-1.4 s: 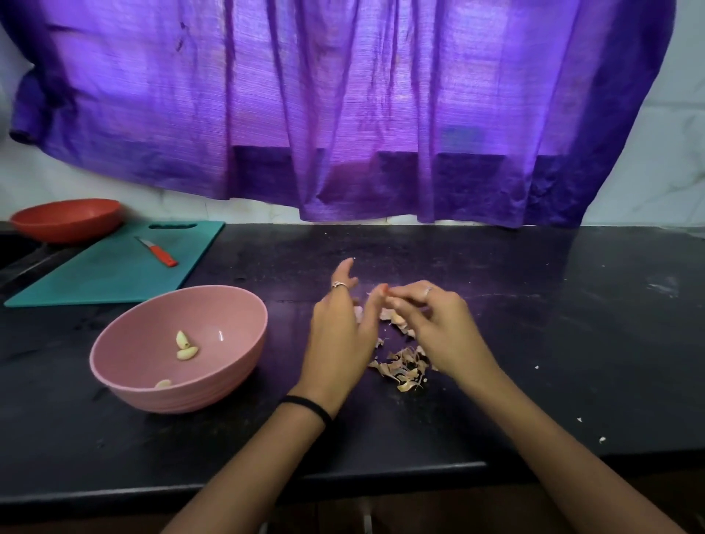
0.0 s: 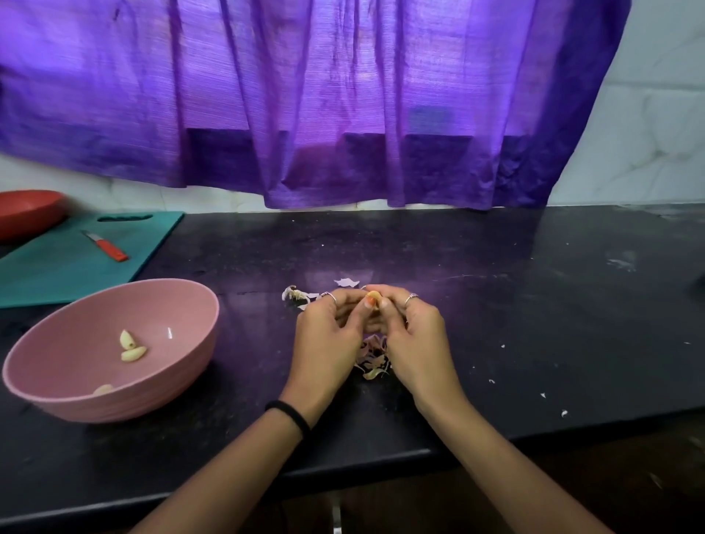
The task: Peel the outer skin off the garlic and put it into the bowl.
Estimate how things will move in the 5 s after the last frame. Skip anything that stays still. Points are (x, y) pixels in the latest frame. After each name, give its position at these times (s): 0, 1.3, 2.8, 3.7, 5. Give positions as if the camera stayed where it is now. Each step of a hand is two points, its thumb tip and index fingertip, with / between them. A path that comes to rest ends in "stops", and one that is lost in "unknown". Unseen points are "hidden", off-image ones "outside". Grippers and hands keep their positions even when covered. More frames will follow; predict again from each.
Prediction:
pale garlic clove: (372, 298) hidden (380, 301) (376, 301) (395, 300)
left hand: (371, 299)/(379, 296) (335, 300)/(341, 286) (373, 311)/(387, 308) (363, 309)/(372, 315) (373, 297)/(373, 329)
right hand: (381, 300)/(364, 289) (410, 346)/(402, 345) (388, 296)/(379, 307) (390, 301)/(372, 287) (395, 305)/(390, 286)

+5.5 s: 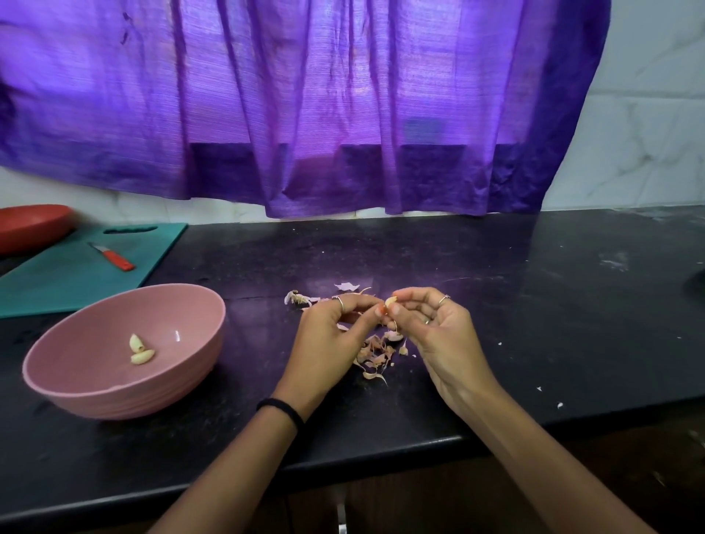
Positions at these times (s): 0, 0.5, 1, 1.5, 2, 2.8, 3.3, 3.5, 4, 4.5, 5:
pale garlic clove: (390, 302) (384, 311) (381, 309) (383, 310) (386, 311) (382, 307) (384, 307) (373, 300) (366, 299) (363, 301) (374, 305)
left hand: (383, 309)/(393, 303) (384, 315)/(388, 308) (376, 315)/(388, 306) (379, 314)/(388, 311) (381, 315)/(391, 308) (375, 310)/(390, 301) (381, 311)/(391, 299) (372, 303)/(381, 293) (362, 301)/(373, 290) (361, 302)/(377, 293) (367, 304)/(378, 299)
right hand: (389, 307)/(392, 297) (388, 309)/(386, 307) (389, 305)/(378, 308) (393, 304)/(384, 309) (394, 306)/(384, 313) (389, 307)/(384, 308) (388, 309)/(381, 311) (398, 310)/(397, 314) (390, 319)/(399, 315) (388, 302)/(384, 309) (381, 306)/(375, 302)

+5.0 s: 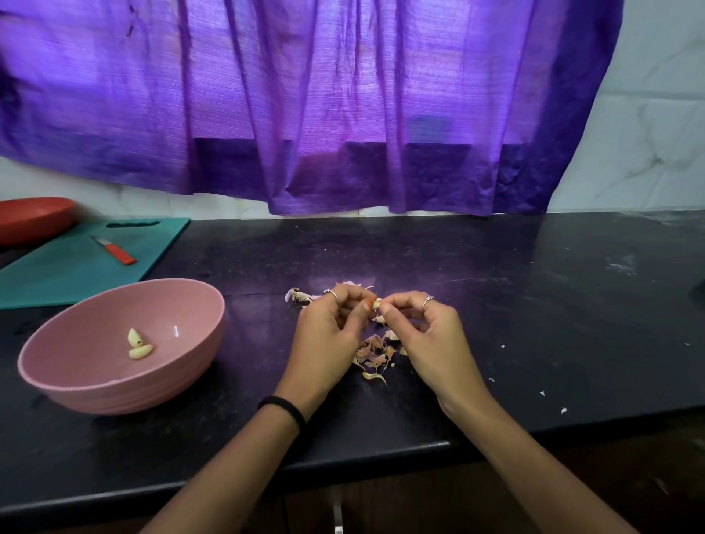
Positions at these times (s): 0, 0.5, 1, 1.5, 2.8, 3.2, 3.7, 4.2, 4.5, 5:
pale garlic clove: (376, 304) (382, 310) (375, 306) (375, 311) (384, 313) (381, 310) (375, 304) (347, 290) (340, 292) (358, 301)
left hand: (368, 303)/(380, 298) (372, 306)/(383, 308) (365, 305)/(377, 300) (372, 312)/(379, 301) (384, 319)/(401, 304) (379, 312)/(390, 303) (364, 305)/(376, 297) (339, 290)/(351, 282) (331, 290)/(342, 284) (348, 299)/(360, 288)
right hand: (382, 305)/(376, 301) (388, 309)/(382, 315) (393, 307)/(376, 308) (386, 309)/(380, 310) (398, 303)/(394, 308) (403, 302)/(399, 309) (408, 305)/(406, 307) (423, 307)/(420, 307) (416, 299)/(402, 300) (415, 308)/(400, 326)

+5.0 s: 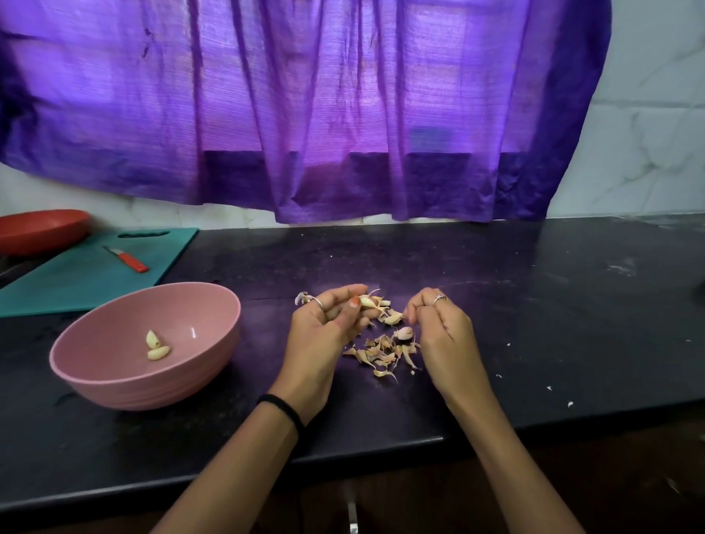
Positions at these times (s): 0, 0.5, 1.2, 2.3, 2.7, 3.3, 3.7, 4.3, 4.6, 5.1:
pale garlic clove: (367, 302) (382, 305) (392, 316) (381, 303) (368, 297) (368, 301) (220, 277) (167, 364) stops
left hand: (358, 300)/(369, 289) (373, 308)/(385, 297) (391, 324)/(393, 312) (375, 305)/(392, 294) (364, 301)/(374, 291) (370, 309)/(369, 293) (211, 286)/(216, 272) (325, 332)/(349, 313) (326, 326)/(344, 319) (322, 317)/(342, 305)
right hand: (423, 307)/(409, 324) (387, 309)/(392, 310) (395, 322)/(403, 324) (388, 318)/(392, 317) (387, 319)/(383, 318) (401, 307)/(397, 305) (407, 309)/(401, 312) (441, 284)/(412, 297) (380, 304)/(371, 305) (358, 309)/(351, 315)

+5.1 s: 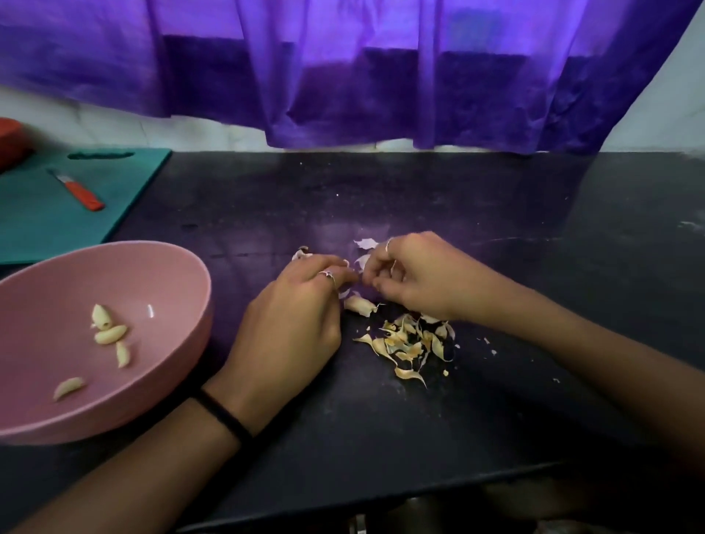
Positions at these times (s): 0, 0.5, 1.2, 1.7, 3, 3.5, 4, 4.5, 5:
small yellowish garlic clove: hidden (464, 312) (456, 349) (426, 355) (405, 302) (405, 302) (397, 306) (405, 300) (401, 314)
left hand: (329, 290)/(355, 272) (409, 333)/(427, 324) (374, 298)/(401, 288) (354, 282)/(385, 267) (397, 309)/(418, 312) (396, 308)/(415, 315) (394, 310)/(402, 319) (389, 306)/(384, 319) (396, 319)/(399, 328)
right hand: (375, 276)/(365, 283) (455, 313)/(446, 305) (451, 356)/(453, 362) (445, 347)/(440, 357) (409, 293)/(401, 295) (408, 293)/(403, 293) (400, 301)/(406, 309) (405, 298)/(388, 274) (397, 320)/(392, 304)

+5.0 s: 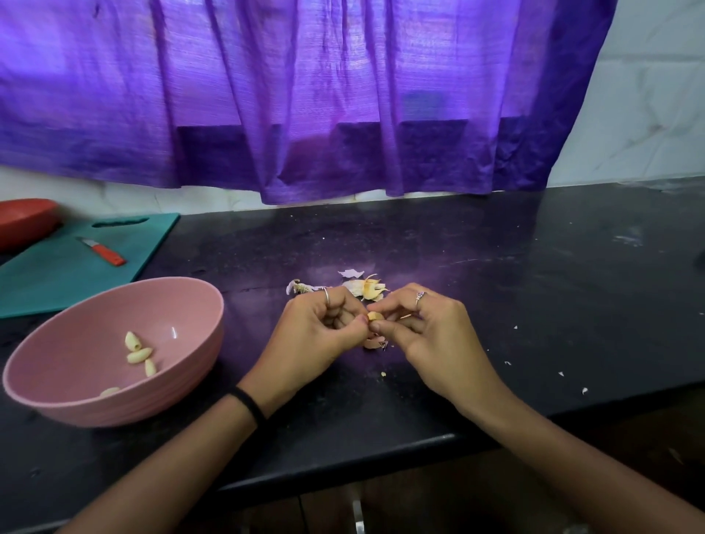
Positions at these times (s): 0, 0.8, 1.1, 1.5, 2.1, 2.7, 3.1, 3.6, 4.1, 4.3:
small yellowish garlic clove: (373, 317) (375, 313) (376, 308) (376, 309) (370, 318) (369, 316) (378, 303) (396, 294) (384, 300) (382, 300)
left hand: (370, 321)/(372, 327) (380, 312)/(377, 317) (374, 309)/(379, 317) (371, 310)/(377, 318) (365, 318)/(382, 324) (365, 318)/(364, 329) (363, 319)/(365, 326) (374, 306)/(369, 325) (382, 308)/(388, 303) (380, 311)/(381, 307)
right hand: (372, 324)/(366, 310) (373, 320)/(367, 304) (378, 320)/(368, 299) (380, 319)/(368, 299) (381, 321)/(363, 307) (374, 320)/(356, 300) (380, 307)/(367, 293) (395, 296)/(382, 285) (385, 305)/(373, 288) (383, 307)/(380, 292)

